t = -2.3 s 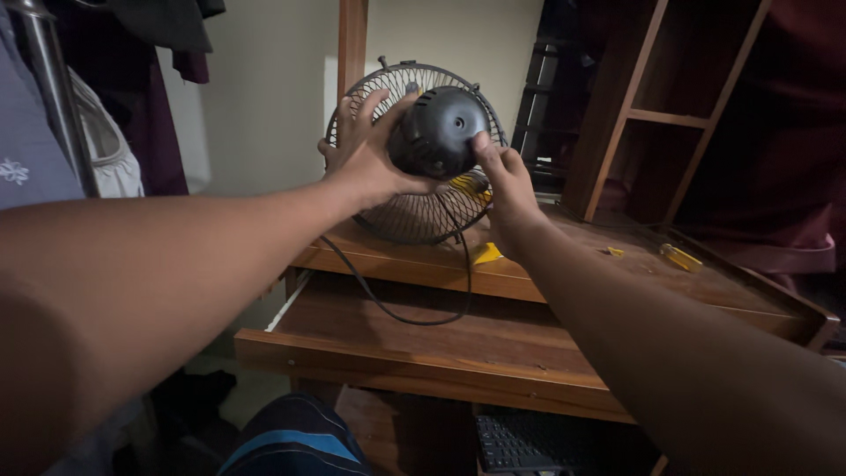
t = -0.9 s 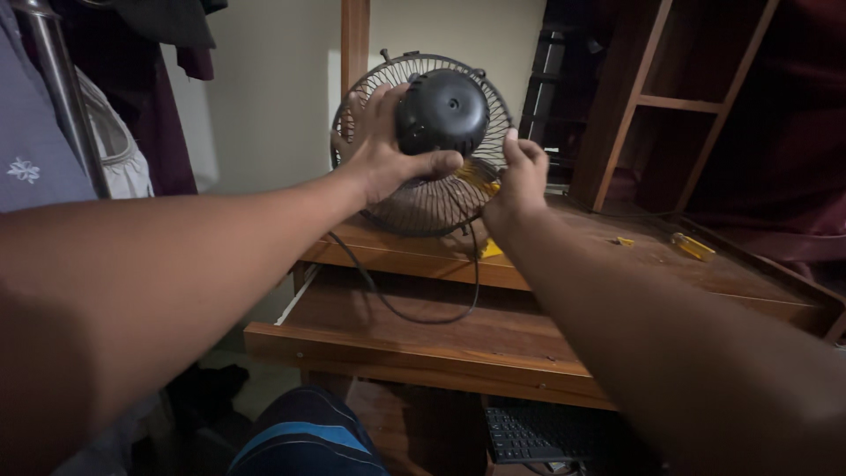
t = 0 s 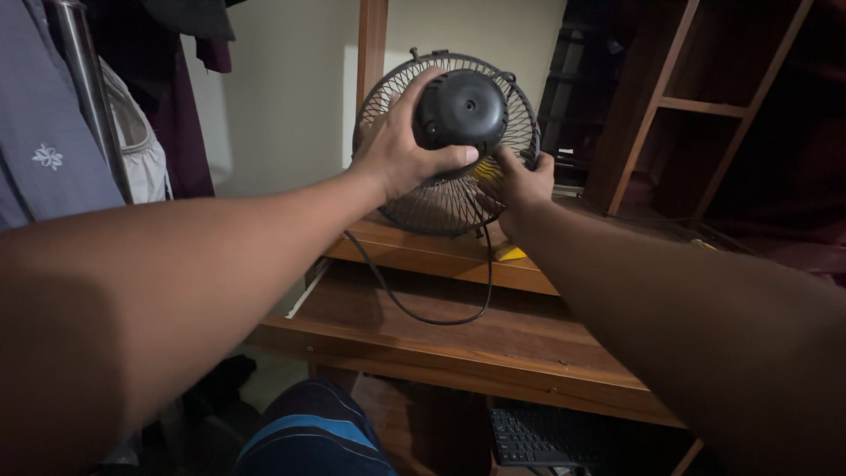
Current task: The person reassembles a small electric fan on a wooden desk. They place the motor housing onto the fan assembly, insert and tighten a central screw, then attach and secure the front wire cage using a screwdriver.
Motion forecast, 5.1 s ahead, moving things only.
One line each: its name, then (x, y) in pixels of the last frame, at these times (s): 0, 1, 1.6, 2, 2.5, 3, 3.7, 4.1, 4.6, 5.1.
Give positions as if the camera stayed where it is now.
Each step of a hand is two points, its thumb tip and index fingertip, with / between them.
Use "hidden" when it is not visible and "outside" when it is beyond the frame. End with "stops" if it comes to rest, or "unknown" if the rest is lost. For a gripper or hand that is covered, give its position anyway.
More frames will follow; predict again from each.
small black electric fan with wire cage: (449, 135) (451, 136) (450, 135) (448, 136) (442, 137) (439, 136) (439, 137) (437, 136) stops
small metal screw: hidden hidden hidden hidden hidden hidden (580, 182) (496, 99) (486, 100) (468, 97)
left hand: (472, 161)/(436, 67) (476, 165)/(482, 64) (477, 186)/(452, 75) (467, 188)/(437, 73) (464, 193)/(435, 76) (463, 189)/(432, 73) (462, 186)/(433, 77) (462, 179)/(433, 74) stops
right hand: (492, 148)/(524, 151) (497, 147)/(524, 148) (501, 146)/(522, 150) (498, 147)/(518, 152) (559, 191)/(561, 194) (567, 230)/(554, 228) (577, 187)/(579, 181) (504, 95)/(505, 98) (498, 102)/(500, 98) (473, 104)/(478, 100)

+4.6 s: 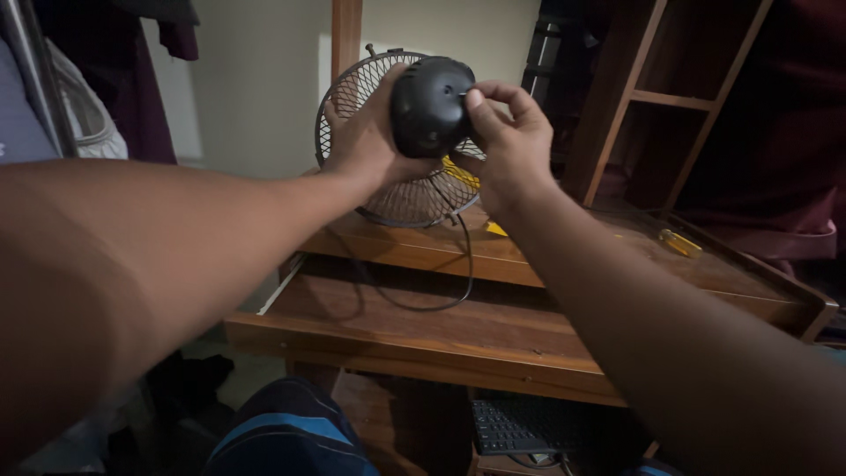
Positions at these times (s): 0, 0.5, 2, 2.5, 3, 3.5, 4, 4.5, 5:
small metal screw: (463, 94) (444, 91) (446, 92) (448, 91) (446, 95) (447, 89) (451, 92) hidden hidden
right hand: (474, 96)/(476, 92) (449, 97)/(454, 94) (456, 100)/(456, 94) (455, 97)/(461, 96) (454, 100)/(463, 99) (453, 97)/(470, 101) (457, 97)/(470, 97) (439, 79)/(463, 109) (453, 100)/(465, 97)

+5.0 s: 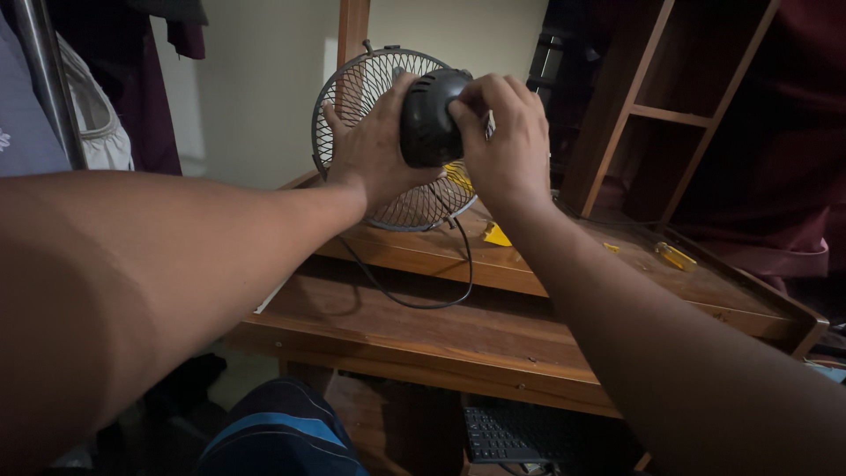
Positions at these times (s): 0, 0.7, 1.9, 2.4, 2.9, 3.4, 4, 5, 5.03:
clear-handled screwdriver: hidden (525, 246) (525, 246) (525, 246) (525, 246) (525, 246) (525, 237) (564, 102) (564, 95)
right hand: (457, 108)/(469, 106) (459, 110)/(473, 108) (468, 112)/(472, 108) (484, 111)/(491, 115) (476, 85)/(473, 96) (524, 187)/(535, 185) (524, 226)/(537, 239) (593, 84)/(611, 69) (591, 80)/(609, 64)

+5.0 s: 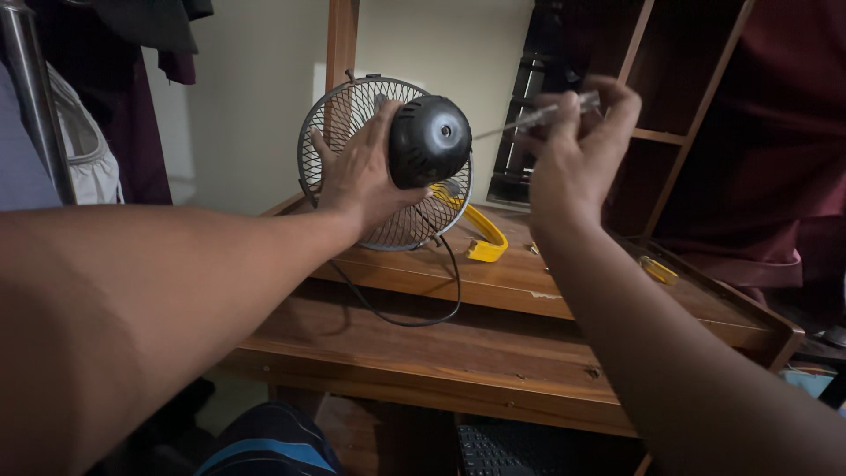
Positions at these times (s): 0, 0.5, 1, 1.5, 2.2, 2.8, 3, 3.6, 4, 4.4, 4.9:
clear-handled screwdriver: (538, 118) (507, 98) (506, 97) (494, 101) (492, 103) (479, 108) stops
right hand: (565, 102)/(582, 87) (520, 82)/(541, 61) (520, 79)/(539, 56) (491, 87)/(524, 73) (467, 88)/(495, 83) (480, 85)/(492, 91) (482, 77)/(504, 101) (481, 88)/(497, 103) (466, 105)/(482, 107) (475, 98)/(499, 101) (484, 83)/(506, 107)

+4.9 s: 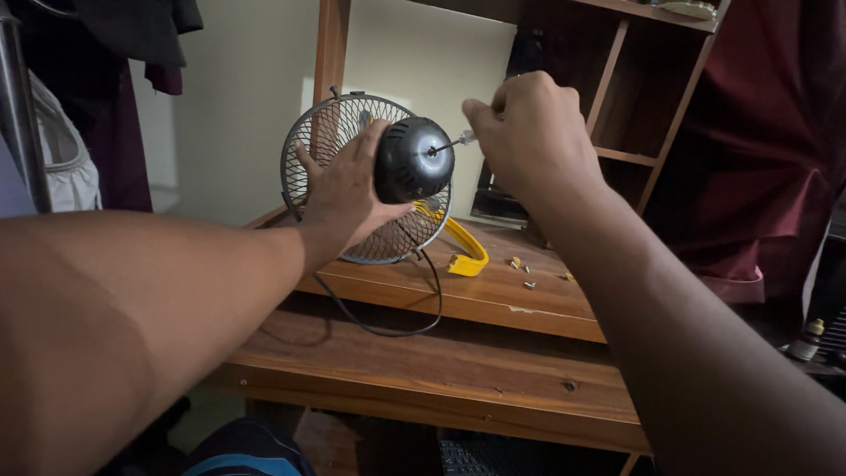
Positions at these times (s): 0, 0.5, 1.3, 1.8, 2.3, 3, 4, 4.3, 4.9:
right hand: (473, 110)/(494, 132) (467, 130)/(483, 139) (477, 102)/(498, 129) (467, 131)/(487, 146) (467, 145)/(482, 150) (463, 134)/(478, 138) (477, 120)/(493, 136) (474, 140)/(481, 140) (464, 146)/(478, 149)

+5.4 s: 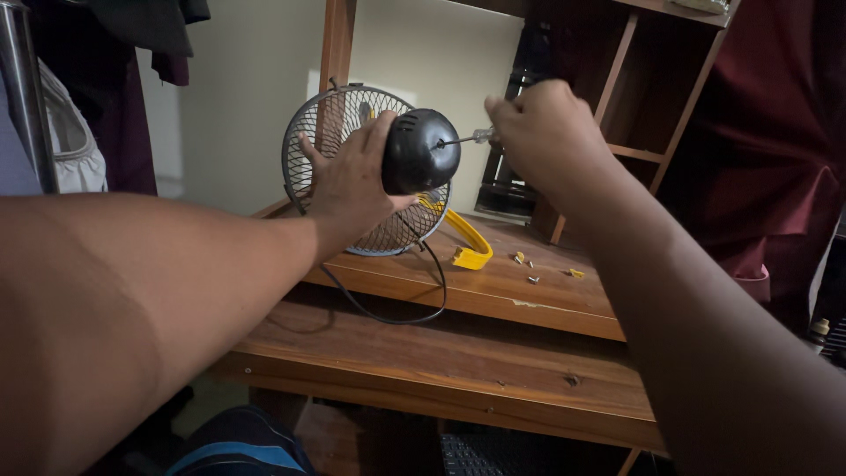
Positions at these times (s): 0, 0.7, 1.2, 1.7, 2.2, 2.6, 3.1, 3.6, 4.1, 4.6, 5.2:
small black electric fan with wire cage: (383, 163) (383, 162) (382, 162) (383, 162) (383, 165) (385, 165) (384, 164) (385, 164) (388, 163) (406, 162) (407, 158)
clear-handled screwdriver: (485, 135) (476, 130) (488, 131) (492, 128) (505, 164) (531, 270) hidden hidden hidden hidden (530, 268)
left hand: (420, 204)/(386, 112) (419, 203)/(387, 110) (419, 203)/(385, 110) (417, 203)/(388, 112) (418, 204)/(383, 108) (421, 206)/(387, 109) (422, 207)/(388, 110) (420, 212)/(392, 111) (420, 217)/(392, 120) (375, 145)/(339, 139) (405, 155)/(332, 153)
right hand: (484, 108)/(501, 137) (480, 107)/(494, 149) (499, 106)/(516, 143) (485, 129)/(497, 128) (515, 151)/(516, 191) (524, 275)/(538, 265) (453, 251)/(462, 252) (483, 222)/(487, 225) (413, 145)/(454, 126) (468, 161)/(503, 175) (413, 216)/(495, 176)

